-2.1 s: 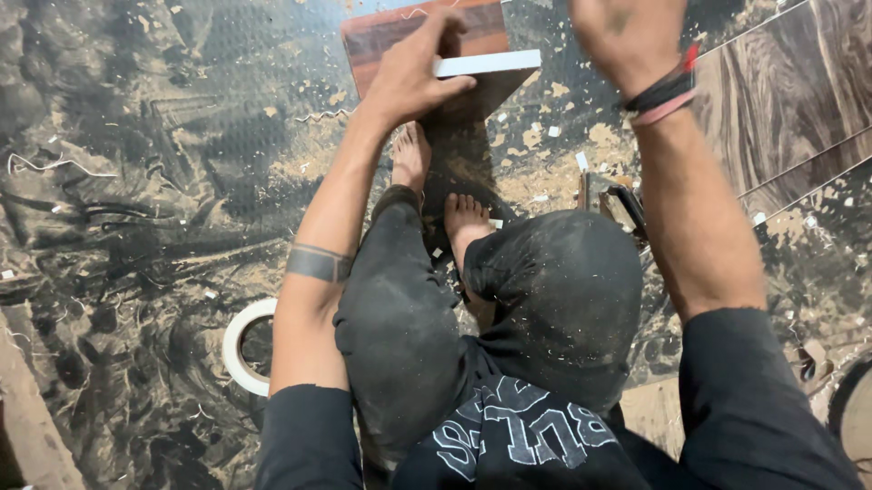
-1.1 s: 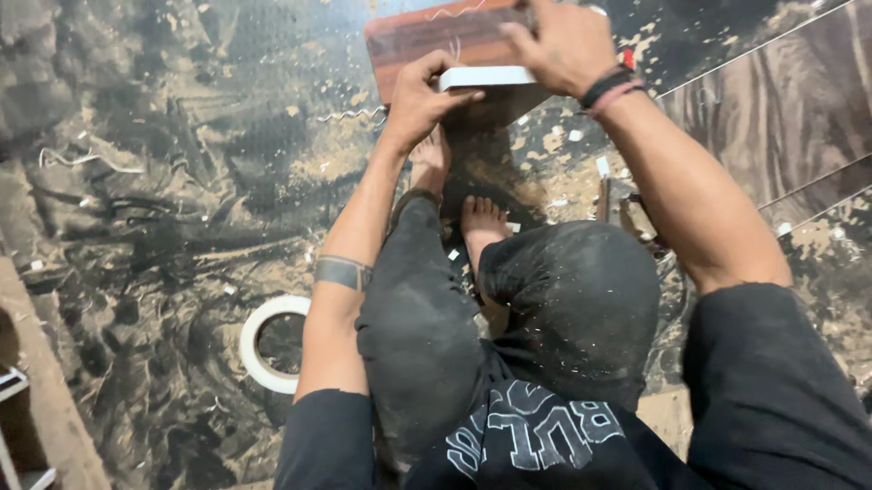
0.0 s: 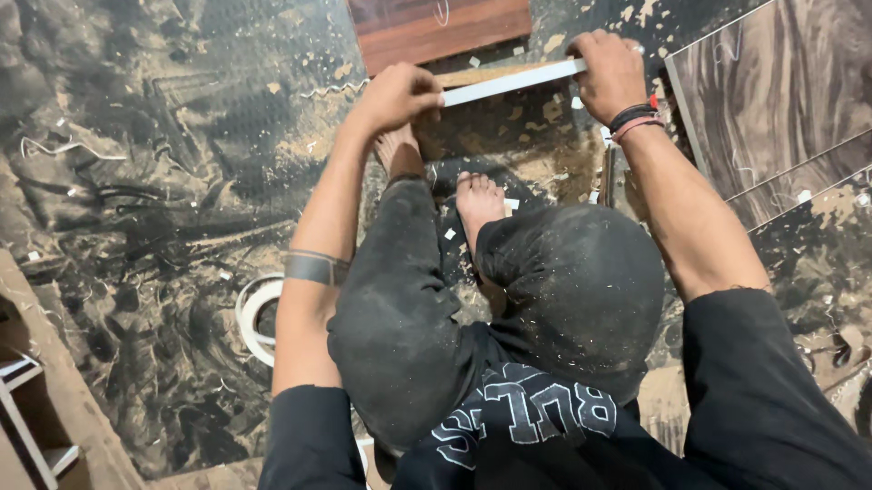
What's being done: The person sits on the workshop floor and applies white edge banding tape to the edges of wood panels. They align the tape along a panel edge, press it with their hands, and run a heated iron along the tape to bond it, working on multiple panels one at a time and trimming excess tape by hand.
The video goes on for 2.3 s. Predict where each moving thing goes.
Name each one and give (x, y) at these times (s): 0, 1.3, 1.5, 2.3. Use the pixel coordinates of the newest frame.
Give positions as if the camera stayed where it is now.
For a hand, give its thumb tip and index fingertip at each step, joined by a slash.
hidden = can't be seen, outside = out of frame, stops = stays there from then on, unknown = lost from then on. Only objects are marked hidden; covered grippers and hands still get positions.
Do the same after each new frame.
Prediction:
loose white edge banding strip: (253, 289) (331, 172) (333, 171) (329, 177)
left hand: (443, 96)/(438, 97) (486, 88)/(484, 78) (484, 84)/(478, 82) (477, 90)/(474, 79)
right hand: (577, 71)/(572, 53) (542, 73)/(540, 58) (546, 73)/(549, 45) (632, 168)/(651, 168)

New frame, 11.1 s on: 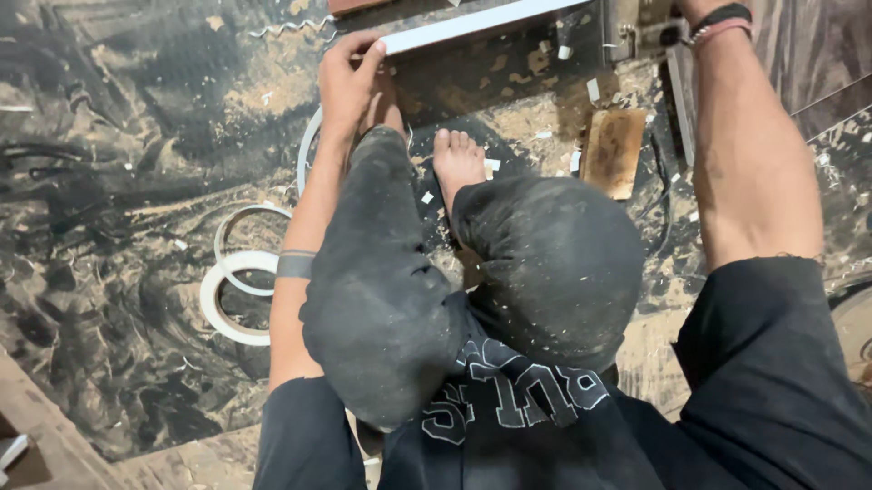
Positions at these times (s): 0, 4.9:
small dark wood-grain panel: (484, 38) (477, 21)
metal iron with black handle: (643, 34) (639, 139)
left hand: (384, 37)/(384, 31) (419, 52)/outside
right hand: (538, 43)/(546, 34) outside

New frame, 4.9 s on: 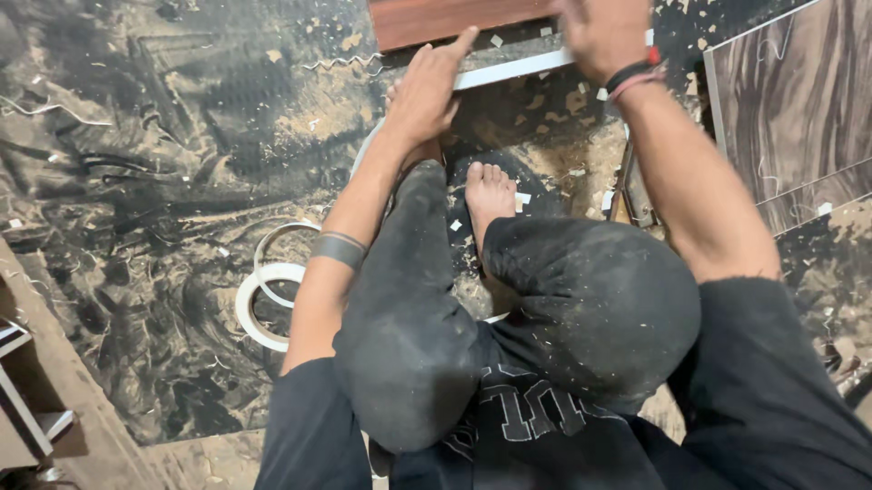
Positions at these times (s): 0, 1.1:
loose white edge banding strip: (277, 231) (258, 273)
left hand: (457, 98)/(469, 25) (484, 101)/(468, 61)
right hand: (557, 10)/(570, 6) (541, 75)/(554, 46)

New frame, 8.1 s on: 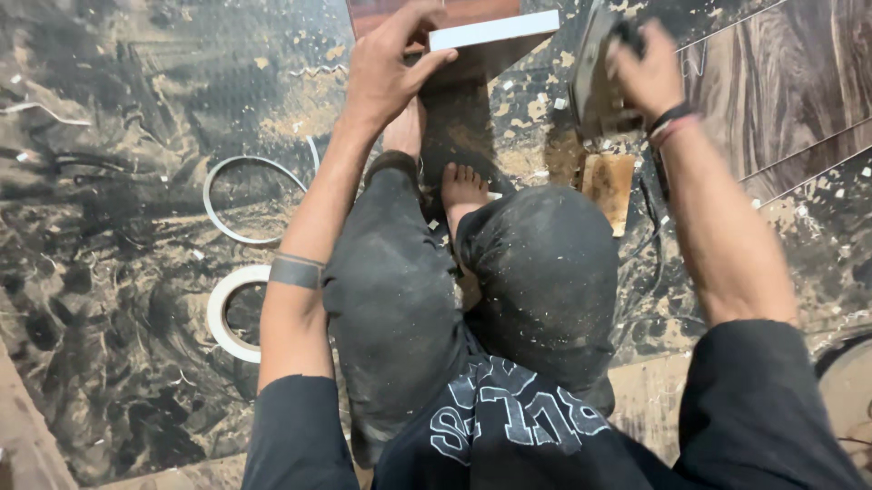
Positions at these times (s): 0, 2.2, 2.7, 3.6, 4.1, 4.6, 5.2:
small dark wood-grain panel: (490, 48) (491, 40) (514, 31) (504, 124) (770, 66) hidden hidden
metal iron with black handle: (606, 75) (624, 175) stops
left hand: (451, 52)/(437, 12) (456, 50)/(450, 29) (448, 66)/(445, 47) (451, 165)/(477, 124) (446, 131)/(457, 102) (399, 67)/(389, 42) (390, 55)/(366, 19)

